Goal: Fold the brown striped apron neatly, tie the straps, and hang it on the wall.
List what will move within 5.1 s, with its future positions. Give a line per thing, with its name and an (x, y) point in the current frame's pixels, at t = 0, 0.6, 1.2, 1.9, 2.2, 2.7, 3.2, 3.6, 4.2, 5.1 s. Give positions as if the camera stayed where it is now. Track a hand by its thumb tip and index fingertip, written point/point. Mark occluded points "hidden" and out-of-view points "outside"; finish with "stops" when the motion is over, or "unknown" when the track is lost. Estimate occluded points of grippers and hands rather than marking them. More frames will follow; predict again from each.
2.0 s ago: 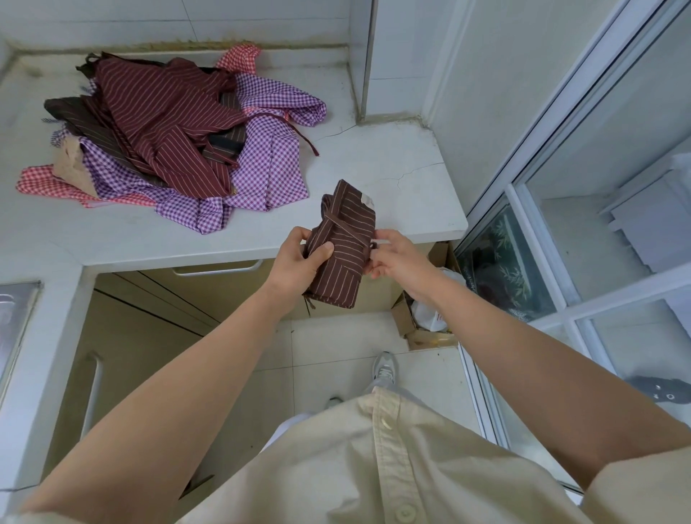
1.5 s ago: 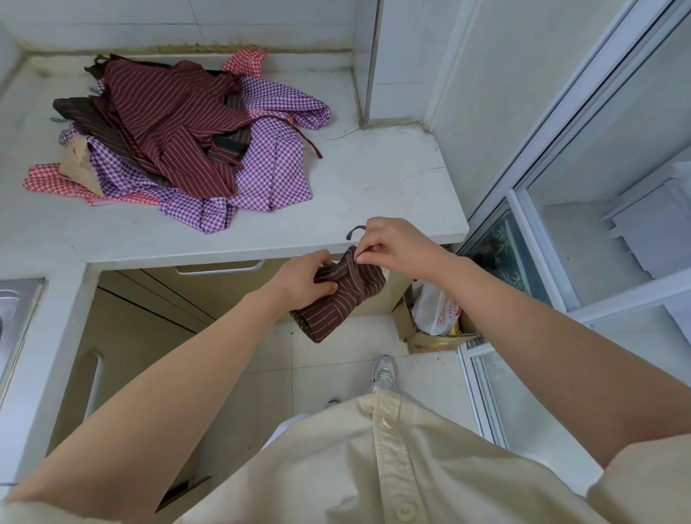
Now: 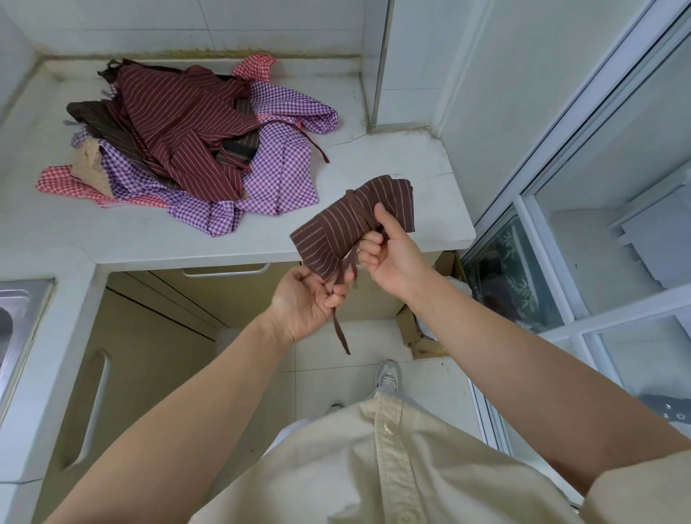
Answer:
brown striped apron: (350, 224) (370, 227) (361, 247) (360, 205) (363, 170) (352, 149) (331, 170) (341, 171) (339, 193) (336, 197)
left hand: (317, 267)/(352, 267) (365, 276)/(377, 287) (315, 233)/(313, 253) (364, 201)/(358, 201) (362, 165)/(357, 166) (358, 126)/(345, 139) (335, 164)/(319, 162) (323, 167)/(323, 177) (335, 182)/(331, 189) (328, 183)/(323, 192)
right hand: (372, 207)/(371, 222) (385, 216)/(391, 228) (375, 217)/(377, 243) (353, 177)/(351, 200) (351, 146)/(376, 162) (341, 129)/(368, 153) (345, 150)/(359, 155) (346, 164)/(366, 167) (335, 181)/(345, 192) (338, 183)/(339, 189)

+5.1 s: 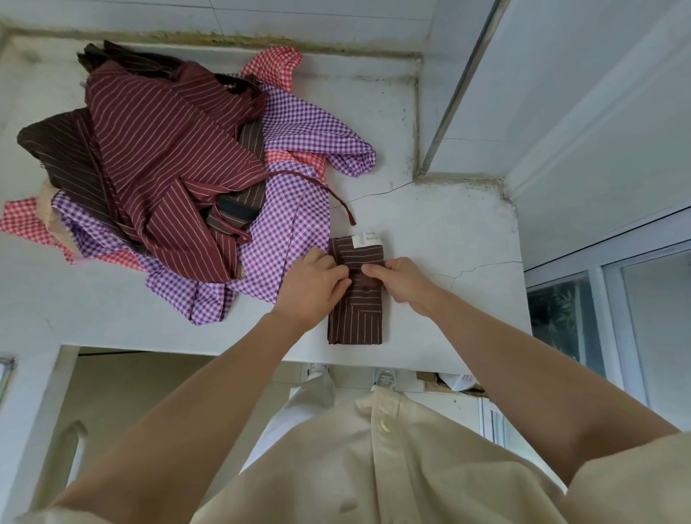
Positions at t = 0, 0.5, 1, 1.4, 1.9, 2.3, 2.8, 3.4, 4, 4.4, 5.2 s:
brown striped apron: (356, 291) (358, 293) (364, 294) (365, 295) (366, 297) (366, 298) (374, 299) (372, 301) (367, 294) stops
left hand: (348, 276)/(341, 279) (362, 273)/(358, 282) (371, 275)/(367, 282) (369, 275)/(369, 262) (373, 268)/(378, 262) (374, 275)/(375, 273) (369, 283)/(372, 278) (367, 279)/(369, 273) (371, 284)/(365, 289) (380, 270)/(380, 277) (382, 278)/(366, 245)
right hand: (361, 268)/(363, 277) (364, 274)/(379, 291) (395, 272)/(399, 282) (384, 278)/(392, 280) (382, 277)/(389, 280) (382, 271)/(390, 276) (383, 270)/(388, 272) (381, 277)/(375, 280) (397, 275)/(387, 271) (392, 281)/(380, 274) (378, 282)/(378, 276)

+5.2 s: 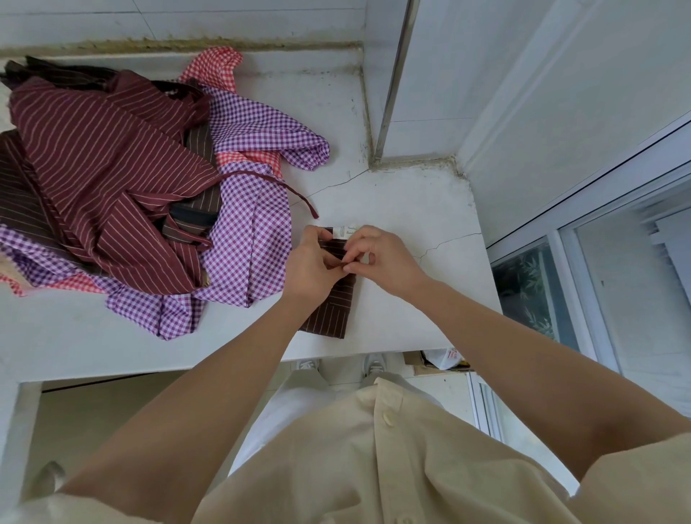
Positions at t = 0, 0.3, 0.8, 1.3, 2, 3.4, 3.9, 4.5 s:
brown striped apron: (336, 285) (336, 281) (337, 280) (336, 278) (336, 274) (559, 242) outside hidden
left hand: (349, 266)/(329, 236) (346, 260)/(336, 247) (342, 262)/(337, 262) (331, 267)/(334, 262) (339, 270)/(331, 271) (548, 215)/(548, 241) outside unknown
right hand: (346, 270)/(345, 264) (344, 262)/(346, 255) (348, 259)/(344, 258) (355, 260)/(352, 269) (357, 262)/(358, 253) (591, 204)/(555, 206) outside unknown

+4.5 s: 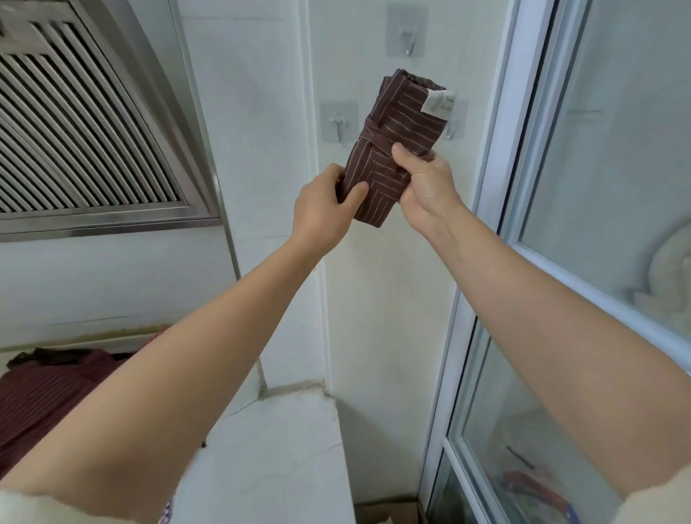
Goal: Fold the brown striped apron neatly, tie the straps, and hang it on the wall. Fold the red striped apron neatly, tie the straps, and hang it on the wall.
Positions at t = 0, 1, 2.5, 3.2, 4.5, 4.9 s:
brown striped apron: (391, 146) (347, 150) hidden hidden hidden hidden
red striped apron: (45, 402) (45, 402) (45, 402) (38, 420) outside outside
left hand: (362, 181)/(351, 191) (325, 140)/(320, 139) (26, 491)/(19, 475) (13, 448)/(0, 457) outside outside
right hand: (387, 152)/(389, 144) (347, 146)/(346, 150) (99, 427)/(106, 409) (93, 421)/(84, 432) outside outside

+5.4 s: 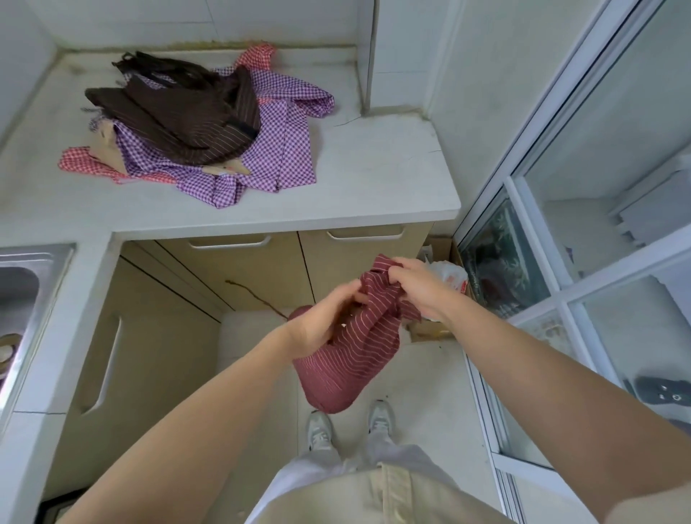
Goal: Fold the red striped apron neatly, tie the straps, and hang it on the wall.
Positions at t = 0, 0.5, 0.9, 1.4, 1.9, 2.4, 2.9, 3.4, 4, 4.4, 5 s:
red striped apron: (352, 340) (361, 310) (339, 318) (363, 305) (360, 296) (368, 299) (377, 332) (372, 321) (338, 319) (344, 319) (356, 361)
left hand: (367, 285)/(376, 309) (327, 269)/(342, 268) (328, 265)/(337, 287) (365, 264)/(353, 256) (331, 246)/(334, 252) (276, 254)/(278, 246) (349, 277)/(357, 285) (372, 271)/(364, 277) (333, 247)/(346, 258) (287, 293)/(276, 290) (276, 402)/(262, 405)
right hand: (386, 280)/(376, 282) (358, 326)/(344, 318) (355, 319)/(353, 318) (368, 284)/(379, 290) (389, 236)/(385, 239) (404, 279)/(418, 287) (371, 292)/(376, 287) (361, 261)/(367, 263) (364, 279)/(356, 293) (391, 235)/(384, 238) (412, 379)/(416, 375)

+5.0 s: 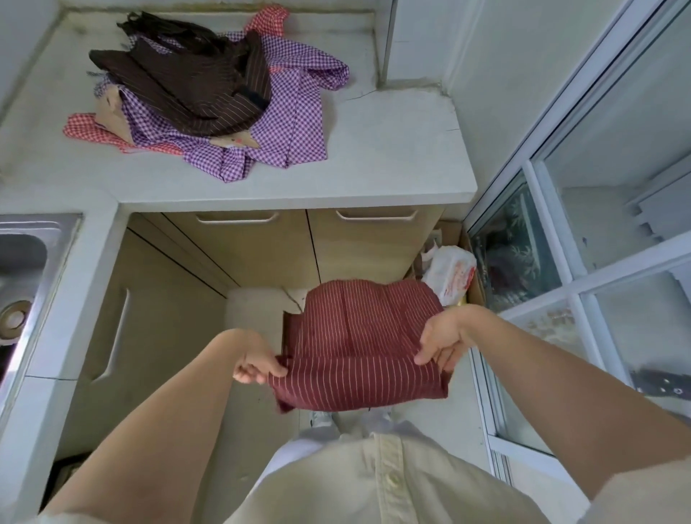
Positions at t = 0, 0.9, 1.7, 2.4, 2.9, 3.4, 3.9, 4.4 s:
red striped apron: (362, 344) (349, 350) (341, 346) (335, 317) (352, 290) (361, 285) (379, 307) (377, 318)
left hand: (282, 379)/(267, 382) (270, 359)/(270, 354) (291, 287)/(287, 277) (334, 270)/(337, 260) (348, 243)/(350, 247) (326, 223)/(340, 184) (377, 258)/(377, 248) (368, 270)/(366, 277)
right hand: (418, 364)/(422, 360) (414, 342)/(414, 339) (363, 346)/(354, 345) (349, 273)/(346, 266) (356, 259)/(359, 241) (363, 255)/(373, 258) (382, 271)/(391, 263) (380, 286)/(384, 266)

